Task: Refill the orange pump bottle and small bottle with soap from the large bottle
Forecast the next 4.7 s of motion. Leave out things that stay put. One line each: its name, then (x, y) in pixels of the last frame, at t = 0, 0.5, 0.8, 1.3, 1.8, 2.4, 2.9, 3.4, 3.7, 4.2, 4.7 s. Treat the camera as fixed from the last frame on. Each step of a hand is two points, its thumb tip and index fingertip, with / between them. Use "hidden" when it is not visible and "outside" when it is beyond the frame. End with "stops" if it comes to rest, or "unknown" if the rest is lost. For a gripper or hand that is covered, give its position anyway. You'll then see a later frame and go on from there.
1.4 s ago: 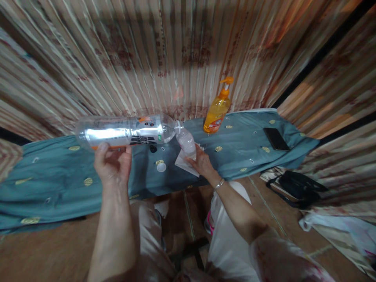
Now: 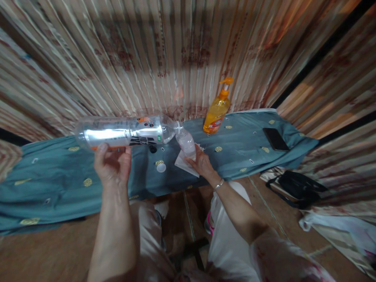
left hand: (110, 144)/(108, 145) (111, 144)/(108, 146) (111, 143)/(108, 142) (111, 143)/(108, 139) (111, 143)/(107, 140) (110, 140)/(107, 140) (110, 137)/(106, 132) (109, 138)/(107, 136) stops

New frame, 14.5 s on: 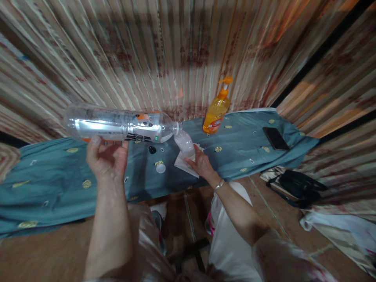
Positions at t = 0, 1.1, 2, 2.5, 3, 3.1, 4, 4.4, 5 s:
left hand: (105, 138)/(102, 139) (104, 138)/(101, 135) (104, 138)/(102, 135) (104, 137)/(102, 136) (103, 137)/(102, 136) (103, 137)/(102, 135) (103, 136)/(100, 137) (104, 135)/(101, 136) (102, 136)/(97, 133)

